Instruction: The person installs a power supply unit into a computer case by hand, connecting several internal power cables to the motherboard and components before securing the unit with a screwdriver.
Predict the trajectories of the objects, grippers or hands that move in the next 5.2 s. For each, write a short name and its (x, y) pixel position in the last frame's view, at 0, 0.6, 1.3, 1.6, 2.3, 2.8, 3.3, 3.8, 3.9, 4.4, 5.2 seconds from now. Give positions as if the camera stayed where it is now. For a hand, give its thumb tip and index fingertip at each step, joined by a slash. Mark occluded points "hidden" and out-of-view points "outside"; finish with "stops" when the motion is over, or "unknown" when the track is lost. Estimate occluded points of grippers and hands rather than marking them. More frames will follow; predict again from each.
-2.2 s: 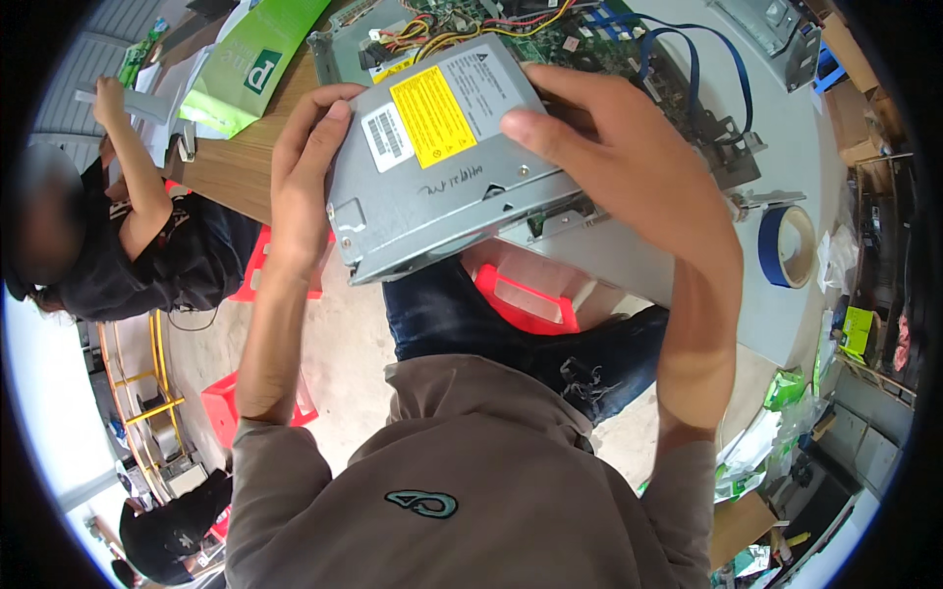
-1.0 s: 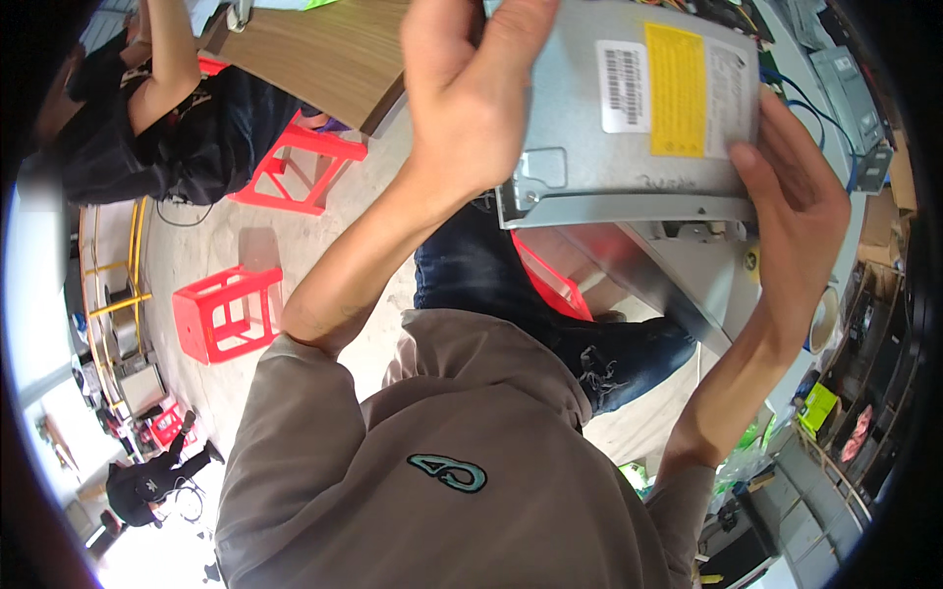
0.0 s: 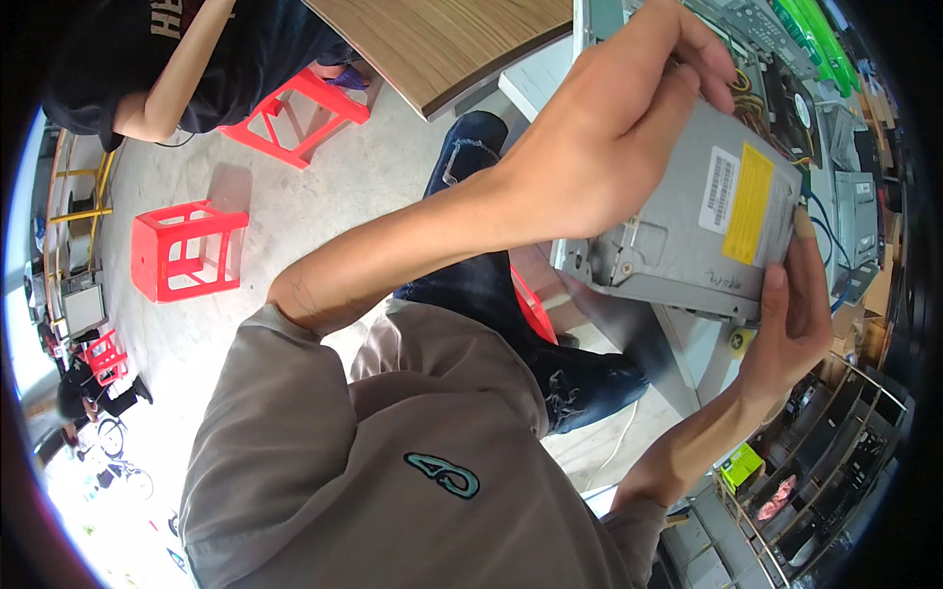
gray power supply unit with yellow label: (695, 214) (701, 224) (687, 215) (690, 221) (687, 213) (684, 220) (660, 252) (653, 246) (673, 260) (689, 285) (699, 292)
left hand: (694, 86)/(726, 73) (688, 59)/(711, 57) (584, 67)/(667, 97) (599, 75)/(659, 103) (603, 94)/(675, 76) (686, 136)/(684, 73) (706, 118)/(709, 63) (794, 208)/(785, 145) (773, 274)/(783, 160) (673, 315)/(778, 190) (704, 298)/(789, 203)
right hand: (778, 263)/(801, 225) (777, 288)/(796, 243) (760, 335)/(803, 263) (733, 343)/(801, 264) (735, 344)/(795, 261) (742, 307)/(781, 267) (750, 294)/(779, 255) (767, 281)/(769, 246) (766, 288)/(770, 251) (767, 293)/(765, 260) (754, 303)/(754, 285)

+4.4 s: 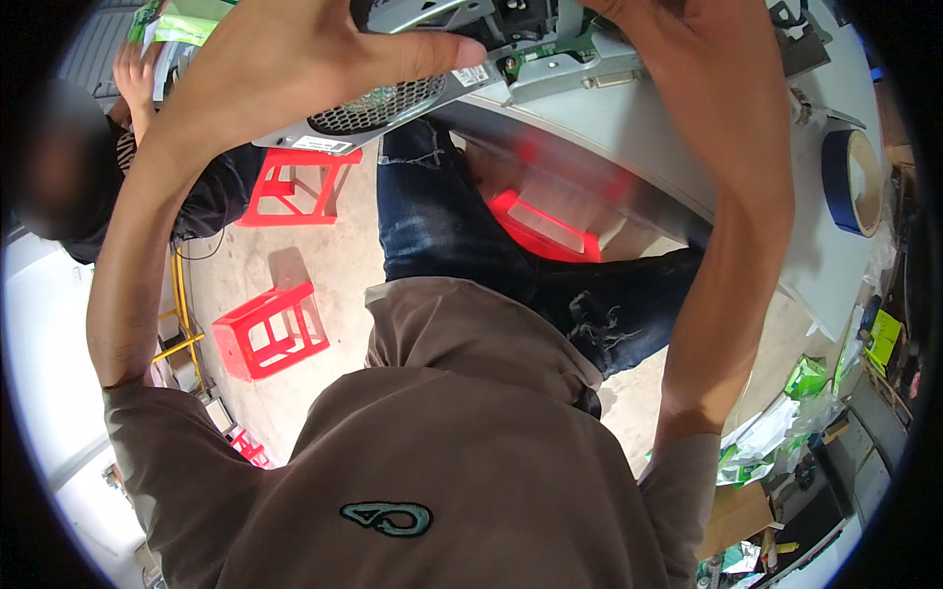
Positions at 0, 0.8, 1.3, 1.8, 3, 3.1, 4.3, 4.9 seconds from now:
gray power supply unit with yellow label: (427, 66) (443, 59) (416, 22) (402, 19) outside outside outside outside
left hand: (461, 113)/outside (500, 61)/outside (487, 27)/outside outside outside outside outside outside
right hand: outside outside (581, 25)/outside (585, 12)/outside (601, 12)/outside (599, 34)/outside outside/(577, 9) outside/(575, 12)

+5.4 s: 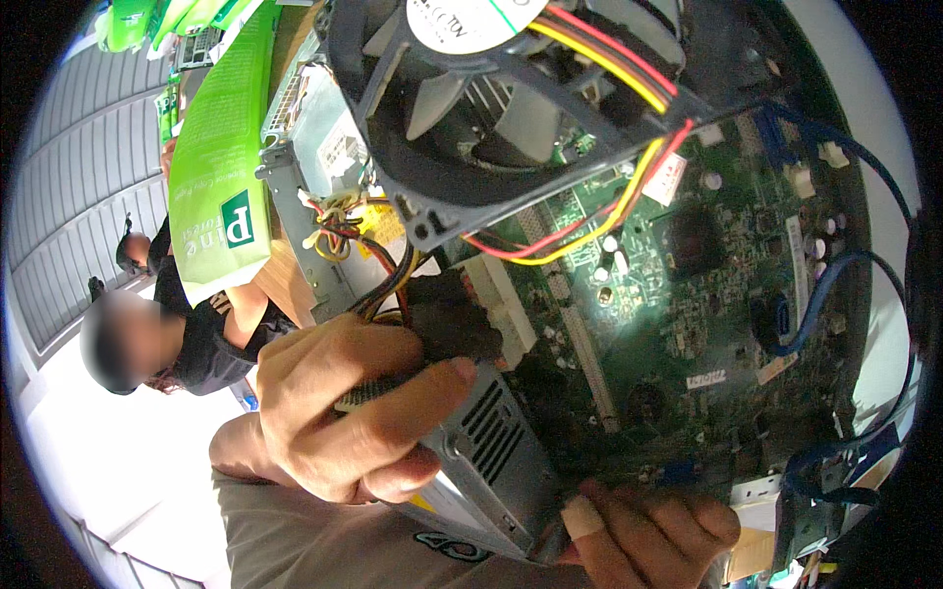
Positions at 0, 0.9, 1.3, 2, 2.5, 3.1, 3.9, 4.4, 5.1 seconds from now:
gray power supply unit with yellow label: (460, 456) (457, 489) (459, 492) (438, 481) (413, 462) (414, 467) (434, 481) (424, 458) (416, 483)
left hand: (448, 471)/(461, 362) (439, 467)/(394, 377) (388, 425)/(371, 355) (401, 346)/(500, 320) (419, 326)/(480, 302) (442, 330)/(483, 290) (227, 554)/(154, 462) (369, 420)/(338, 351) (445, 458)/(374, 401)
right hand: (555, 564)/(581, 503) (558, 557)/(590, 515) (560, 558)/(583, 516) (502, 545)/(492, 530) (494, 521)/(455, 499) (522, 523)/(453, 489) (559, 549)/(540, 499) unknown

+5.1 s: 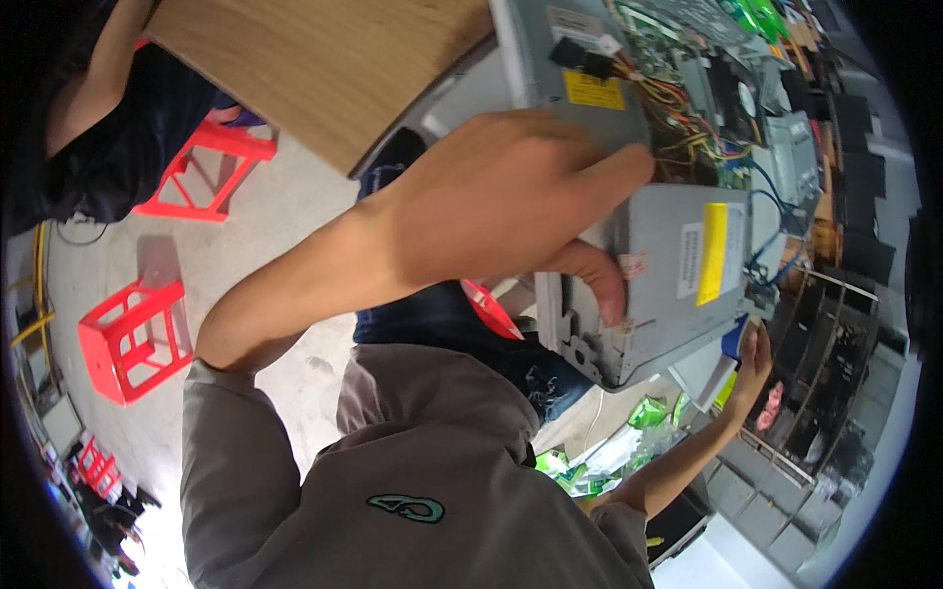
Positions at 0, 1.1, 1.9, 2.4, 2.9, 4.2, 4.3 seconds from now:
gray power supply unit with yellow label: (670, 272) (665, 269) (638, 256) (686, 282) (687, 277) (670, 324) (671, 325)
long screwdriver with taped yellow handle: (720, 313) (720, 313) (720, 313) (788, 370) hidden (728, 464) (729, 461)
left hand: (581, 306)/(615, 181) (628, 277)/(612, 225) (569, 315)/(568, 178) (589, 318)/(631, 204) (605, 316)/(642, 213) (742, 320)/(743, 307) (742, 324)/(744, 308)
right hand: (754, 332)/(760, 322) (720, 355)/(742, 343) (767, 330)/(777, 311) (782, 422)/(802, 393) unknown

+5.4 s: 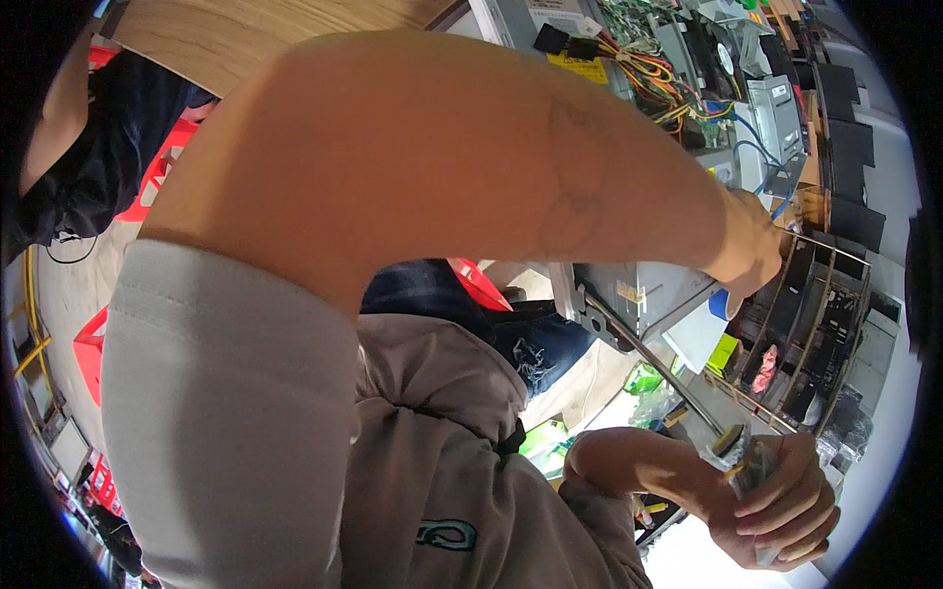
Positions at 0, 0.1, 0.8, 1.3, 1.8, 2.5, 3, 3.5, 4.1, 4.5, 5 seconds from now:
gray power supply unit with yellow label: (660, 283) (659, 281) (652, 289) (653, 271) (633, 248) (658, 237) (658, 226) (654, 224) (699, 275) (700, 280) (687, 272)
long screwdriver with taped yellow handle: (719, 433) (712, 436) (697, 439) (688, 446) (764, 470) (722, 298) (750, 296) (766, 401) (629, 404) (616, 404) (653, 373)
open computer case with green motherboard: (648, 88) (648, 88) (648, 88) (648, 88) (648, 88) (648, 88) (653, 99) (698, 125) (736, 246) (736, 246) (729, 236)
left hand: (734, 290)/(738, 270) (733, 292)/(737, 273) (731, 298)/(741, 272) (740, 277)/(737, 262) (746, 280)/(723, 243) (573, 180)/(598, 149) (584, 189)/(591, 120) (619, 142)/(624, 104) (696, 309)/(715, 233) (707, 306)/(719, 228) (685, 294)/(720, 244)
right hand: (799, 508)/(795, 483) (793, 502)/(789, 478) (776, 501)/(782, 472) (774, 509)/(790, 480) (797, 576)/(813, 563) (712, 261)/(732, 220) (733, 272)/(735, 226) (825, 479)/(834, 459) (658, 499)/(666, 482) (611, 499)/(634, 488) (643, 472)/(671, 456)

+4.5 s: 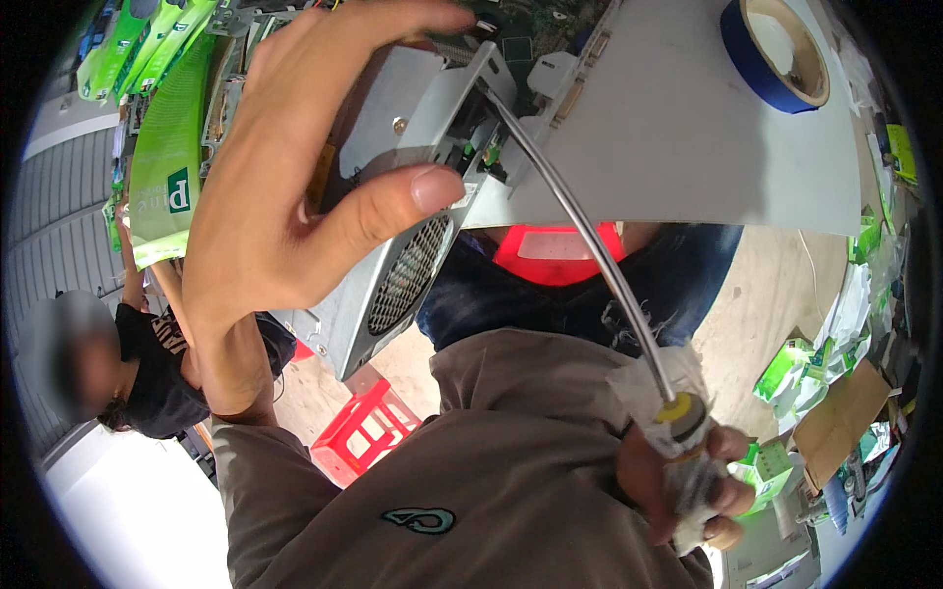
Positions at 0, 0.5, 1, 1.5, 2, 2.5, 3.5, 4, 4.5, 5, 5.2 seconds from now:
gray power supply unit with yellow label: (383, 191) (368, 202) (378, 284) (452, 199) (444, 239) (434, 235) (376, 203) (351, 191) (309, 204) (348, 194) (353, 199)
long screwdriver with taped yellow handle: (660, 383) (670, 320) (767, 277) (815, 237) (803, 316) (782, 385) (768, 263) (486, 76) (442, 85) (385, 63) (401, 63)
open computer case with green motherboard: (479, 22) (434, 29) (380, 105) (315, 66) (317, 72) (394, 48) (471, 75) (471, 75) (261, 54) (283, 65) (284, 67)
left hand: (456, 199)/(440, 35) (456, 202)/(476, 41) (479, 196)/(471, 40) (532, 150)/(505, 1) (526, 188)/(514, 28) (456, 244)/(473, 122) (461, 342)/(310, 108) (387, 313)/(286, 160) (391, 377)/(235, 220) (406, 301)/(228, 233) (399, 297)/(232, 231)
right hand: (645, 545)/(705, 527) (646, 526)/(752, 485) (767, 550)/(846, 445) (887, 417)/(893, 349) (820, 517)/(865, 451) (790, 547)/(829, 501) (653, 313)/(693, 240) (564, 171)/(517, 64) (562, 173)/outside (558, 158)/(283, 54) (568, 143)/(306, 68)

